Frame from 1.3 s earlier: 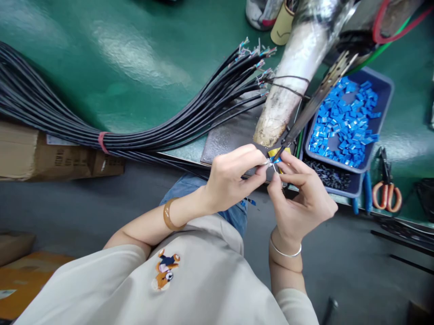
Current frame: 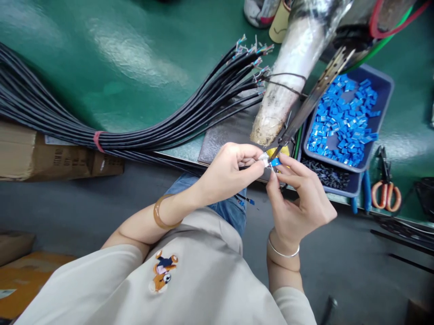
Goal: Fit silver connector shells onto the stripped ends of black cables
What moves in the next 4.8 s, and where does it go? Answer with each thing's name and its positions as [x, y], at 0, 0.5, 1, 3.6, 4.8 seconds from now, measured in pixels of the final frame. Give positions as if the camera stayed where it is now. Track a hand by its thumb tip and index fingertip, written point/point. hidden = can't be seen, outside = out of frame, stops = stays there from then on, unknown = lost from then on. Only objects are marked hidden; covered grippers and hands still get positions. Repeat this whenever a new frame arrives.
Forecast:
thin silver solder wire: [272, 168] [273, 168] hidden [347, 170] [333, 152]
left hand: [268, 165]/[265, 176] [267, 163]/[264, 174] [267, 169]/[261, 179] [265, 184]/[255, 181] [258, 185]/[253, 180]
right hand: [273, 177]/[273, 177] [272, 177]/[274, 178] [274, 179]/[275, 181] [337, 176]/[342, 175] [342, 177]/[344, 173]

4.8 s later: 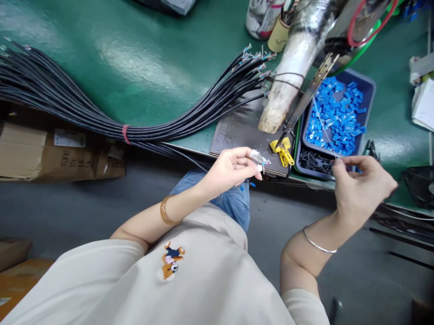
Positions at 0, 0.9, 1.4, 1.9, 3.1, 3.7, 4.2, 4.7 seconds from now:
black cable with stripped end: [245, 167] [251, 174] [250, 165] [251, 166] [248, 170] stops
thin silver solder wire: [328, 143] [272, 149] [274, 149] [274, 150] [274, 149] [273, 148] [277, 148] [274, 145]
left hand: [266, 167]/[260, 165] [268, 163]/[262, 160] [273, 166]/[267, 169] [273, 166]/[269, 169] [271, 170]/[269, 172] [262, 174]/[260, 166] [263, 170]/[264, 160] [266, 170]/[263, 169]
right hand: [337, 163]/[338, 161] [267, 169]/[268, 170] [279, 163]/[281, 159] [276, 165]/[280, 161] [275, 167]/[275, 165] [267, 171]/[274, 156] [270, 173]/[272, 171] [261, 171]/[260, 175]

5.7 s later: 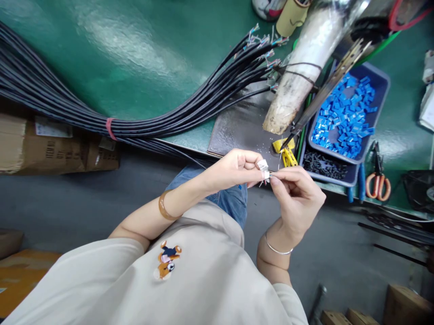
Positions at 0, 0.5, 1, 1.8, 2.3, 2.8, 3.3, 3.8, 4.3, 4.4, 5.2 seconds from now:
black cable with stripped end: [250, 178] [250, 182] [244, 198] [243, 170] [251, 168] [258, 163] [257, 156] [258, 150] stops
small blue connector: hidden hidden hidden hidden [341, 151] [285, 162] [281, 154] [281, 150] stops
thin silver solder wire: [279, 161] [280, 145] [329, 185] [322, 136] [365, 132] [322, 148] [282, 163] [284, 158] stops
left hand: [276, 181]/[261, 179] [273, 193]/[262, 186] [249, 218]/[241, 221] [265, 162]/[262, 164] [272, 167]/[263, 170] [276, 165]/[268, 167] [273, 159]/[270, 161] [273, 156]/[271, 157] stops
right hand: [270, 177]/[271, 177] [268, 182]/[270, 183] [335, 216]/[346, 204] [331, 131]/[339, 133] [352, 140]/[361, 147] [291, 173]/[293, 171] [281, 169]/[285, 174] [284, 165]/[287, 170] stops

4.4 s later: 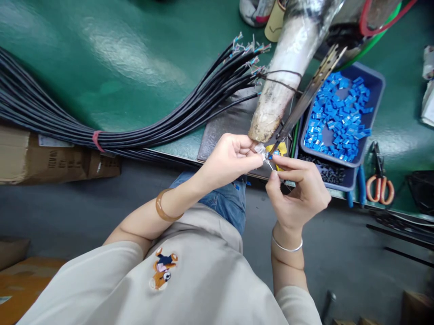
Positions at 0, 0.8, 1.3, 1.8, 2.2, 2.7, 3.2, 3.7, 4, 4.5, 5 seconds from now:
black cable with stripped end: [247, 155] [246, 157] [244, 158] [246, 157] [245, 157] [242, 162] [243, 170] [242, 176] [243, 172] [243, 170] [244, 168]
small blue connector: [270, 156] [270, 158] [268, 160] [270, 159] [267, 159] [267, 163] [265, 170] [265, 174] [265, 170] [264, 168] [266, 166]
thin silver solder wire: [271, 164] [271, 165] [270, 169] [271, 166] [271, 167] [267, 173] [263, 178] hidden hidden hidden hidden
left hand: [260, 160]/[257, 165] [262, 160]/[259, 164] [259, 164]/[256, 166] [260, 163]/[258, 164] [259, 163]/[255, 165] [259, 166]/[256, 168] [256, 174]/[252, 175] [260, 177]/[255, 180] [259, 173]/[255, 177] [258, 172]/[256, 175] [261, 171]/[257, 172]
right hand: [271, 173]/[274, 178] [273, 171]/[273, 176] [270, 174]/[273, 181] [273, 170]/[273, 174] [272, 173]/[274, 178] [268, 177]/[271, 183] [263, 182]/[264, 182] [268, 178]/[271, 178] stops

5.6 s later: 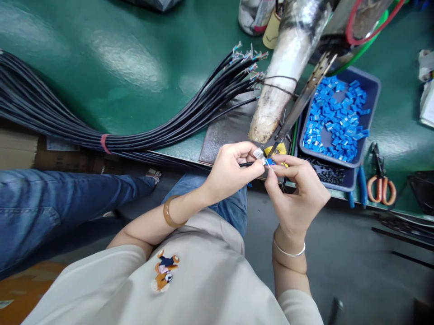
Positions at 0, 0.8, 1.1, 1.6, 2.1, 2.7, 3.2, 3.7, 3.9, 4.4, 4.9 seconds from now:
left hand: [263, 163]/[261, 166] [264, 162]/[262, 164] [263, 162]/[262, 165] [263, 165]/[261, 166] [260, 167]/[261, 170] [263, 165]/[263, 167] [262, 164]/[262, 166] [263, 166]/[258, 171] [263, 163]/[260, 167] [263, 162]/[261, 166] [261, 169]/[259, 177]

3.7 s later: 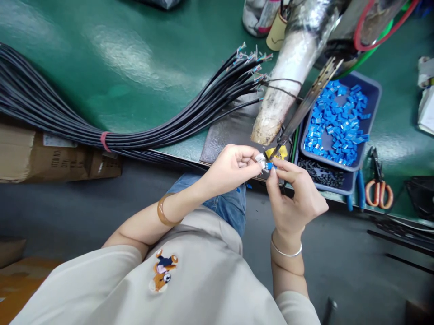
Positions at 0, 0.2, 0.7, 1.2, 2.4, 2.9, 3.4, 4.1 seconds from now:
black cable with stripped end: [245, 163] [246, 161] [248, 160] [243, 170] [235, 181] [237, 181] [238, 182] [237, 178]
left hand: [265, 168]/[260, 173] [265, 165]/[261, 170] [265, 164]/[263, 168] [262, 171]/[260, 179] [258, 181]/[254, 186] [259, 181]/[256, 185] [258, 183]/[256, 186] [262, 177]/[261, 180]
right hand: [272, 173]/[272, 175] [271, 173]/[272, 174] [271, 173]/[272, 174] [270, 178]/[272, 180] [265, 183]/[265, 186] [267, 184]/[268, 179] [264, 185]/[262, 173] [313, 191]/[328, 181]

